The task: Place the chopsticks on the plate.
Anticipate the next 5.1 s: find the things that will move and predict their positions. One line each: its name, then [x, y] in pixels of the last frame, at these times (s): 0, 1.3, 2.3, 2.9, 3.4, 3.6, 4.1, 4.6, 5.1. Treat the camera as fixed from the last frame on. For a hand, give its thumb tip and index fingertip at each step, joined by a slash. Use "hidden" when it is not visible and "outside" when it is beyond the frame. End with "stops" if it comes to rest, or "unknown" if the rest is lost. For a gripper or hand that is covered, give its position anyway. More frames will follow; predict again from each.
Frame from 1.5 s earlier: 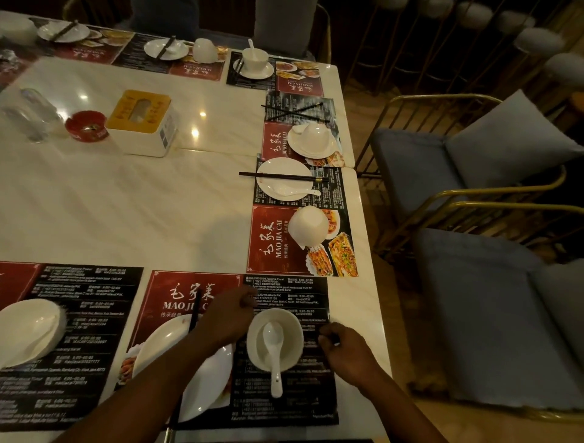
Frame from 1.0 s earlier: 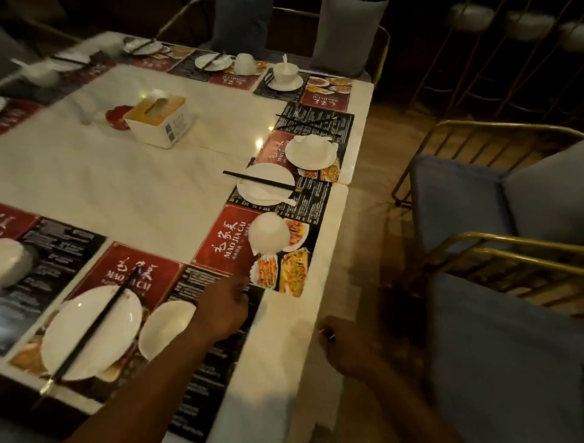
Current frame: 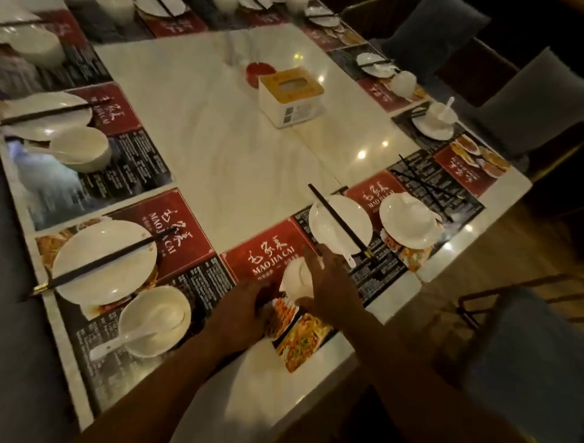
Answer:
small white bowl: [299, 279] [271, 206] [282, 205] stops
white ceramic spoon: [337, 245] [337, 245] [337, 245] [335, 242] [327, 246] [287, 255] [253, 255] stops
round white plate: [340, 225] [340, 225] [340, 225] [340, 225] [340, 225] [340, 225] [340, 225] [342, 226] [335, 242]
black chopstick: [339, 222] [339, 222] [339, 222] [345, 226] [343, 226] [343, 226] [345, 228] [348, 223] [357, 208]
black chopstick: [342, 220] [342, 220] [342, 220] [346, 224] [345, 224] [344, 225] [347, 226] [350, 221] [359, 207]
left hand: [276, 305]/[277, 283] [269, 247]/[254, 238] [317, 240]/[316, 240] [356, 248]/[318, 248] [336, 265]/[321, 252] [300, 272]/[288, 264] [258, 272]/[255, 268] [317, 238]/[316, 238] [314, 257]/[305, 250]
right hand: [294, 301]/[306, 245] [279, 223]/[262, 184] [356, 199]/[352, 200] [341, 230]/[342, 227] [338, 230]/[341, 223] [339, 230]/[340, 219] [340, 229]/[342, 218] [346, 223]/[345, 215] [355, 208]/[353, 202]

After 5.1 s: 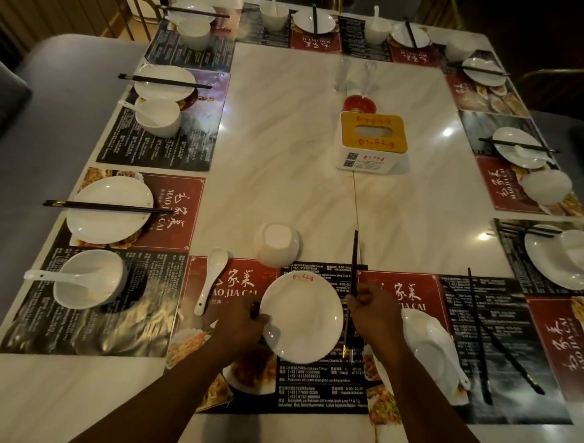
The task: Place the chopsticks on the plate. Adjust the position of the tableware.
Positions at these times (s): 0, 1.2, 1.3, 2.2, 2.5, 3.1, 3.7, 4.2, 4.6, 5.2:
round white plate: [302, 316] [225, 352] stops
black chopstick: [351, 297] [323, 314] [323, 314] [323, 314] [323, 314] [301, 316] [218, 353] stops
black chopstick: [355, 297] [333, 314] [333, 314] [333, 314] [333, 314] [333, 314] [320, 324] [231, 352] stops
left hand: [267, 315]/[266, 302] [188, 350]/[189, 338] [186, 345]/[188, 340] [184, 336]/[183, 335] [224, 316]/[226, 309] [304, 302]/[304, 302] [224, 333]/[224, 333] [223, 337]/[225, 336] [198, 317]/[199, 307] [196, 319]/[199, 311]
right hand: [349, 295]/[352, 287] [270, 345]/[271, 340] [273, 344]/[272, 339] [273, 341]/[271, 337] [318, 329]/[321, 336] [300, 335]/[302, 349] [318, 330]/[316, 327] [232, 354]/[232, 349] [206, 355]/[233, 340] [214, 354]/[230, 350]

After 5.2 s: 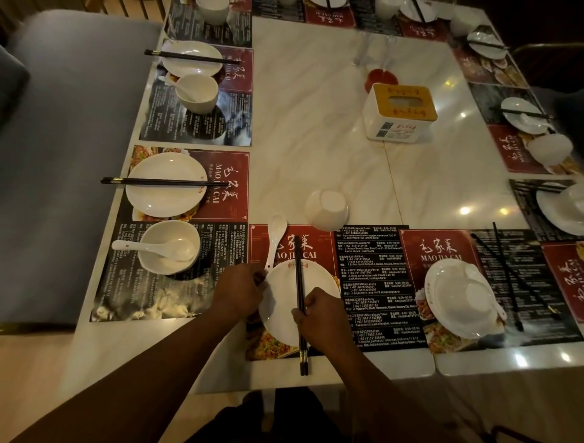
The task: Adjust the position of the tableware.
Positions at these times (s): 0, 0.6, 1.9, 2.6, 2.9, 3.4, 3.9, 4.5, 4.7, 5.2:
small white bowl: [328, 209] [328, 209] [326, 207] [374, 249] [373, 270] [371, 284] [376, 282] stops
white ceramic spoon: [274, 241] [274, 241] [274, 241] [274, 241] [274, 241] [274, 241] [274, 241] [263, 250] [257, 228] [377, 284]
left hand: [267, 280]/[267, 274] [267, 281]/[267, 273] [298, 227]/[293, 214] [358, 233]/[354, 234] [354, 259]/[352, 267] [332, 263]/[337, 261] [298, 264]/[299, 260] [225, 284]/[228, 276] [221, 282]/[223, 273] [276, 259]/[279, 253]
right hand: [292, 308]/[304, 304] [292, 307]/[303, 303] [323, 227]/[324, 184] [384, 249]/[376, 230] [390, 269]/[386, 253] [389, 293]/[390, 272] [386, 256]/[390, 243] [263, 252]/[265, 240] [245, 237]/[259, 228] [380, 288]/[386, 285]

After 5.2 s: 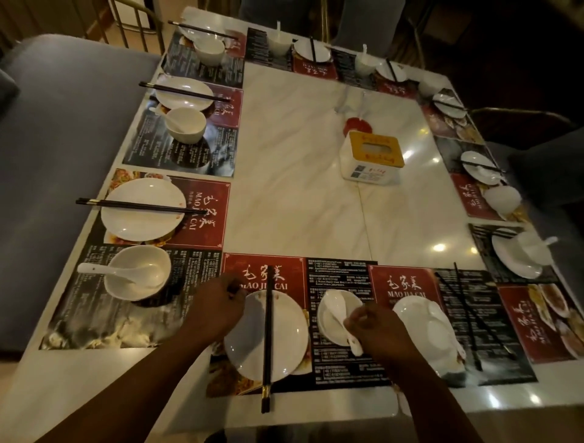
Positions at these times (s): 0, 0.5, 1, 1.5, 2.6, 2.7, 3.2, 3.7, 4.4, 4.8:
white ceramic spoon: [342, 319] [344, 332] stops
small white bowl: [434, 334] [434, 334] [434, 334] [434, 334] [434, 334] [434, 334] [434, 334] [434, 334] [426, 336] [441, 309]
left hand: [245, 289]/[248, 283] [273, 312]/[279, 306] [284, 324]/[285, 313] [276, 330]/[273, 319] [259, 356]/[256, 342] [267, 352]/[263, 337] [391, 317]/[394, 305] [439, 327]/[434, 308] [441, 366]/[418, 328] [415, 323]/[411, 308]
right hand: [344, 323]/[350, 320] [349, 342]/[354, 335] [344, 342]/[350, 335] [363, 317]/[368, 297] [353, 354]/[358, 329] [362, 350]/[366, 327] [468, 365]/[468, 356] [488, 336]/[485, 331] [425, 364]/[419, 311] [446, 332]/[451, 283]

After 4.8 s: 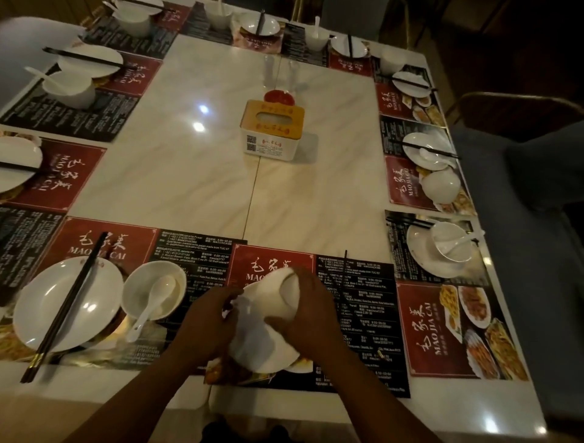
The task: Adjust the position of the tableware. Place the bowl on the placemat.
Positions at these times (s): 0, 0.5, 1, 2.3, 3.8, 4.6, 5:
small white bowl: [276, 294] [379, 278] [370, 279] [375, 282] stops
white ceramic spoon: [297, 323] [297, 323] [297, 323] [399, 342] [390, 337] stops
left hand: [241, 308]/[244, 290] [262, 302]/[265, 282] [241, 305]/[242, 287] [264, 313]/[266, 302] [228, 323]/[237, 304] [230, 313]/[234, 306] [230, 316]/[232, 305]
right hand: [266, 320]/[294, 266] [362, 295]/[394, 258] [355, 299]/[384, 261] [408, 374]/[409, 370] [306, 336]/[306, 327] [306, 340]/[307, 341] [307, 338]/[307, 340]

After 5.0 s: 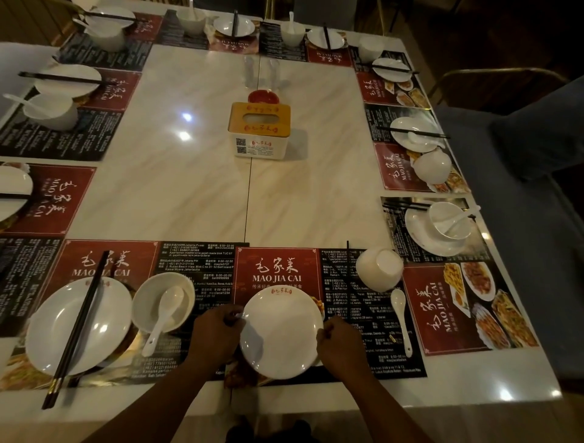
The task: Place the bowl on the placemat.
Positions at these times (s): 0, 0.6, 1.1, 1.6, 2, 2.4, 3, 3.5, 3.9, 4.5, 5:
small white bowl: [380, 269] [380, 269] [380, 269] [380, 269] [380, 269] [380, 269] [380, 269] [380, 269] [378, 268] [367, 257] [350, 290]
black chopstick: [349, 300] [350, 300] [317, 312] [274, 340] [277, 332] [279, 331] stops
black chopstick: [364, 304] [364, 304] [364, 304] [359, 299] [308, 332] [289, 331] stops
left hand: [242, 319]/[243, 308] [259, 307]/[257, 297] [315, 294]/[317, 292] [275, 315]/[270, 308] [278, 309]/[279, 308] [248, 311]/[251, 303] [246, 319]/[250, 303] [249, 315]/[251, 301] [284, 287]/[290, 277] [344, 281]/[350, 246] [336, 279]/[336, 288]
right hand: [320, 331]/[321, 333] [342, 310]/[353, 307] [317, 330]/[319, 323] [366, 314]/[363, 299] [308, 333]/[308, 324] [288, 335]/[291, 327] [276, 337]/[287, 326] [275, 336]/[290, 324] [371, 285]/[394, 261] [369, 275]/[382, 229] [374, 281]/[364, 271]

